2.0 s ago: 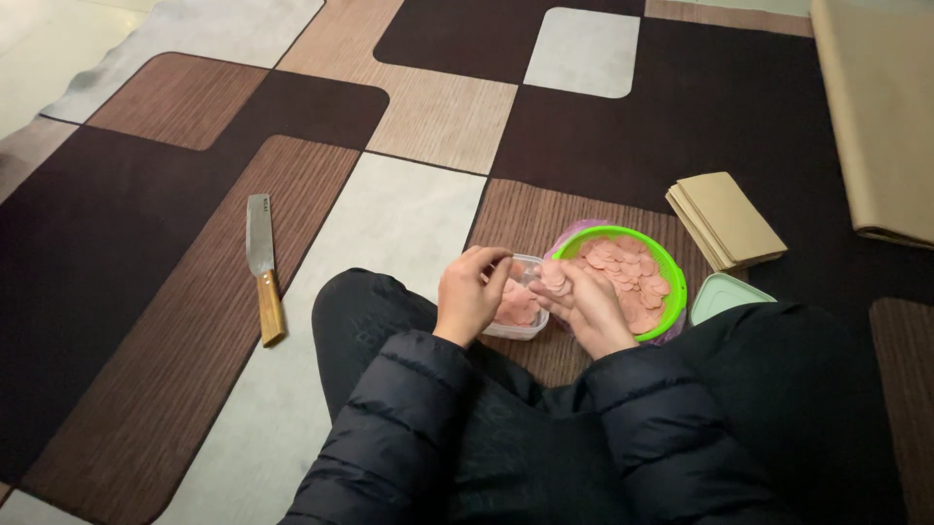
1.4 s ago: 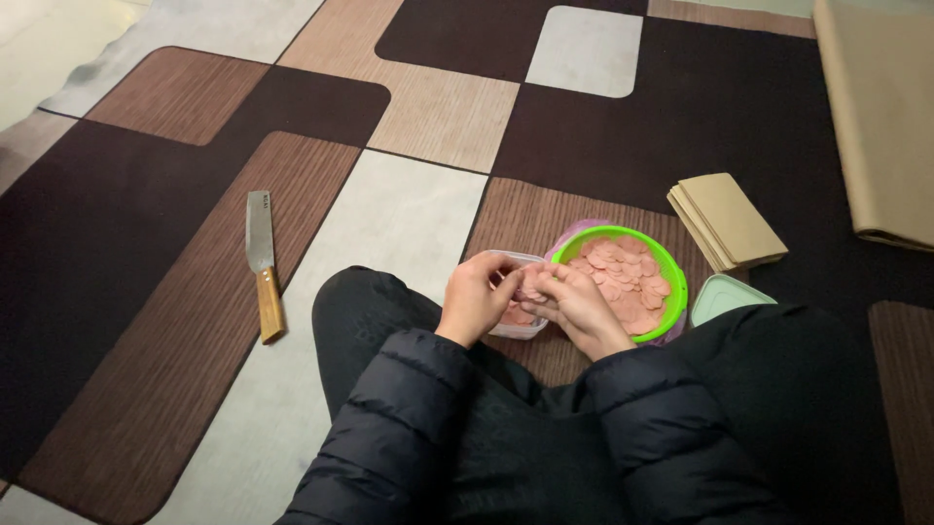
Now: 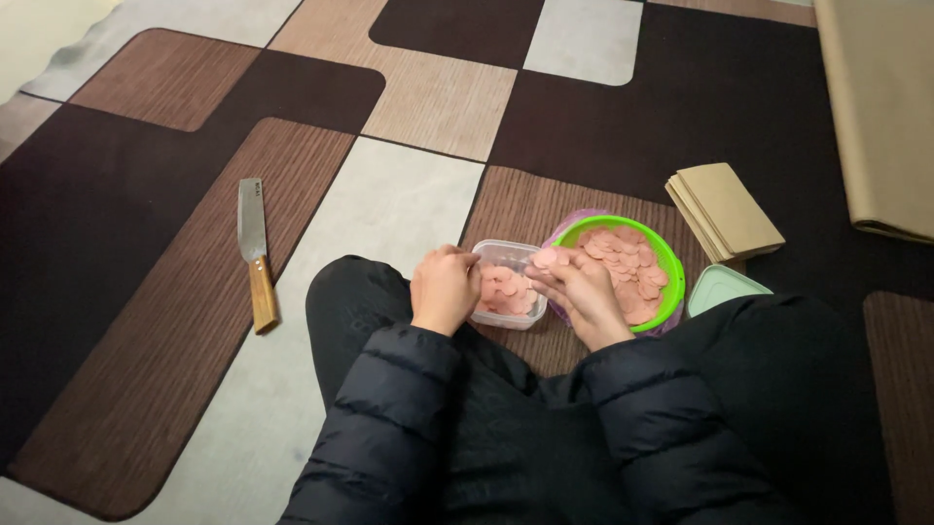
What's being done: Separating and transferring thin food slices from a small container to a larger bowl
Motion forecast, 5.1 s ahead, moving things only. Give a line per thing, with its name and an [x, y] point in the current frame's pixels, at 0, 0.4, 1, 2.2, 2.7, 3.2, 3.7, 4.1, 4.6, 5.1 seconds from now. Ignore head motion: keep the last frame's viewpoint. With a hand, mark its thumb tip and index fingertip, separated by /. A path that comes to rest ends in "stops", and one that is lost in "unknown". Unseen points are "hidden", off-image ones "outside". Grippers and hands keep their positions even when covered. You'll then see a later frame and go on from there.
bunch of thin pink slices: [547, 260] [522, 273] [523, 273] [540, 260] [543, 271] [527, 280] [547, 266] [531, 273] [542, 269] [539, 265]
left hand: [477, 267]/[479, 263] [510, 267]/[513, 250] [513, 269]/[514, 265] [487, 264]/[482, 269] [503, 267]/[500, 268] [519, 285]/[518, 274] [486, 253]/[487, 241] [521, 274]/[521, 256] [506, 265]/[507, 260] [485, 260]/[482, 263]
right hand: [549, 264]/[547, 254] [525, 271]/[521, 263] [529, 261]/[524, 264] [549, 250]/[543, 256] [540, 257]/[537, 260] [525, 278]/[519, 258] [549, 258]/[551, 256] [534, 265]/[534, 263] [544, 258]/[544, 258] [545, 261]/[545, 258]

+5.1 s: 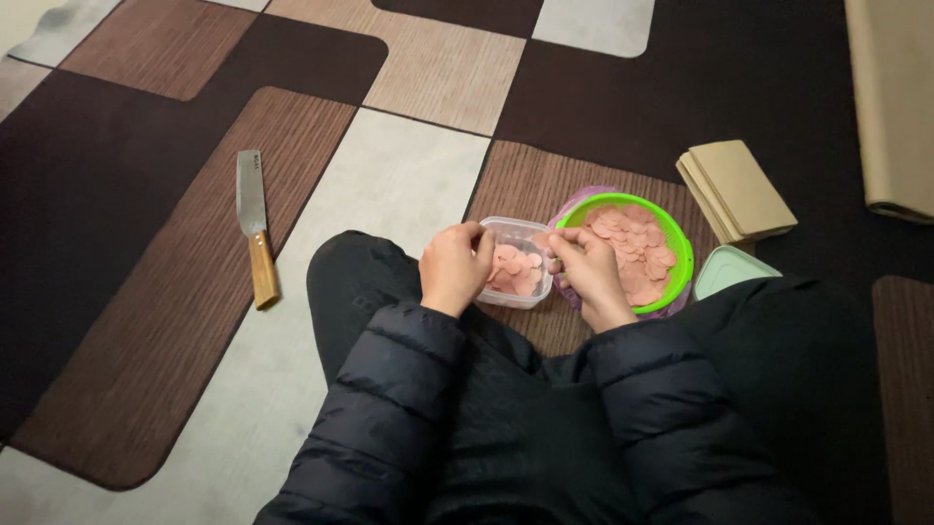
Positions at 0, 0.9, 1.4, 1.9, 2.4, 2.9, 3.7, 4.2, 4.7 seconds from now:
bunch of thin pink slices: hidden hidden hidden [616, 243] [546, 261] [541, 270] stops
left hand: [490, 236]/[487, 239] [518, 277]/[513, 267] [522, 275]/[518, 267] [523, 274]/[520, 266] [524, 249]/[529, 240] [530, 266]/[524, 262] [528, 249]/[524, 240] [529, 259]/[525, 257] [530, 259]/[529, 253]
right hand: [550, 238]/[550, 236] [606, 246]/[608, 229] [589, 258]/[580, 253] [604, 227]/[617, 233] [555, 245]/[543, 250] [547, 245]/[538, 252] [550, 240]/[543, 246] [540, 247]/[538, 253] [539, 246]/[537, 255]

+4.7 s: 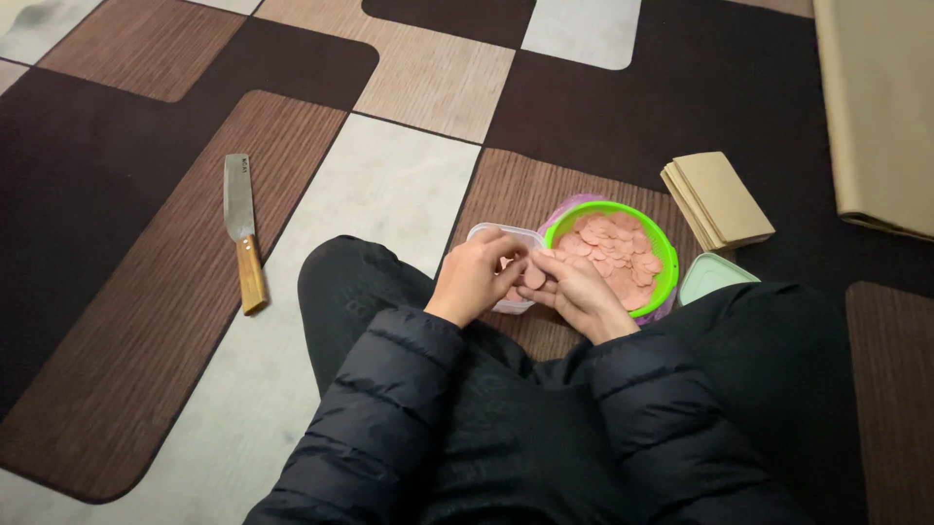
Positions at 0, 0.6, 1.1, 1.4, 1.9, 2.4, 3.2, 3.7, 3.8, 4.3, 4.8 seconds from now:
bunch of thin pink slices: [533, 273] [551, 263] [535, 268] [547, 256] [527, 270] [528, 270] [525, 256] [527, 253] [526, 255] [526, 259] [547, 266]
left hand: [523, 262]/[522, 256] [506, 241]/[512, 234] [517, 255]/[516, 251] [511, 237]/[514, 232] [522, 258]/[524, 248] [521, 258]/[521, 251] [514, 245]/[511, 242] [511, 240]/[516, 230] [520, 251]/[522, 241] [518, 247]/[520, 239] [496, 228]/[502, 221]
right hand: [531, 250]/[529, 258] [553, 239]/[550, 249] [532, 245]/[530, 251] [555, 235]/[535, 239] [529, 258]/[521, 259] [538, 249]/[523, 256] [528, 253]/[534, 249] [531, 252]/[540, 246] [528, 252]/[537, 246] [524, 257]/[526, 259] [545, 246]/[541, 246]

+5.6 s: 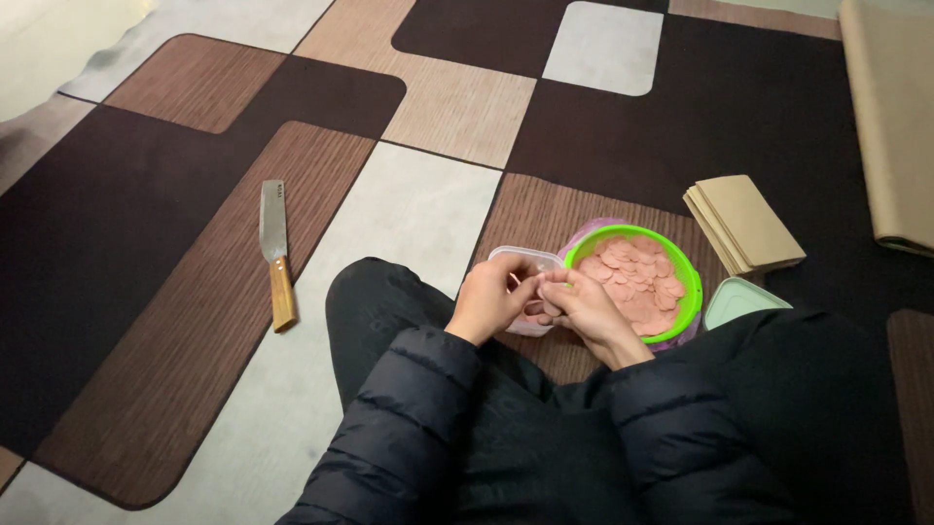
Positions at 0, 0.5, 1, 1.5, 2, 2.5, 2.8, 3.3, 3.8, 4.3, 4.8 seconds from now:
bunch of thin pink slices: [543, 289] [549, 292] [552, 290] [575, 282] [554, 286] [547, 285] stops
left hand: [538, 280]/[536, 274] [524, 272]/[529, 259] [546, 285]/[540, 279] [514, 258]/[528, 234] [548, 286]/[546, 271] [547, 290]/[545, 280] [541, 277]/[547, 263] [537, 278]/[534, 274] [528, 275]/[538, 257] [539, 287]/[544, 277] [537, 281]/[537, 280]
right hand: [540, 287]/[537, 276] [544, 293]/[540, 279] [545, 294]/[549, 276] [564, 294]/[578, 261] [547, 295]/[559, 255] [546, 277]/[540, 269] [548, 282]/[547, 265] [550, 278]/[550, 266] [553, 278]/[550, 266] [549, 285]/[548, 271] [547, 285]/[547, 272]

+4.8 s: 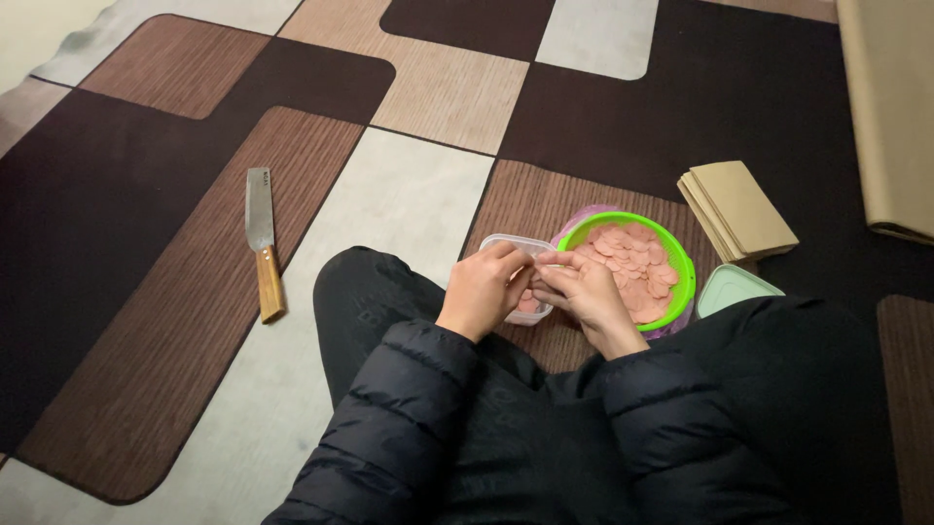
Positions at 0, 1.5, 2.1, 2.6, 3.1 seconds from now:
left hand: [529, 270]/[530, 269] [527, 267]/[529, 260] [515, 241]/[518, 236] [533, 257]/[541, 249] [549, 287]/[554, 276]
right hand: [540, 274]/[540, 260] [561, 262]/[554, 254] [640, 218]/[636, 215] [626, 286]/[630, 268] [613, 272]/[637, 252]

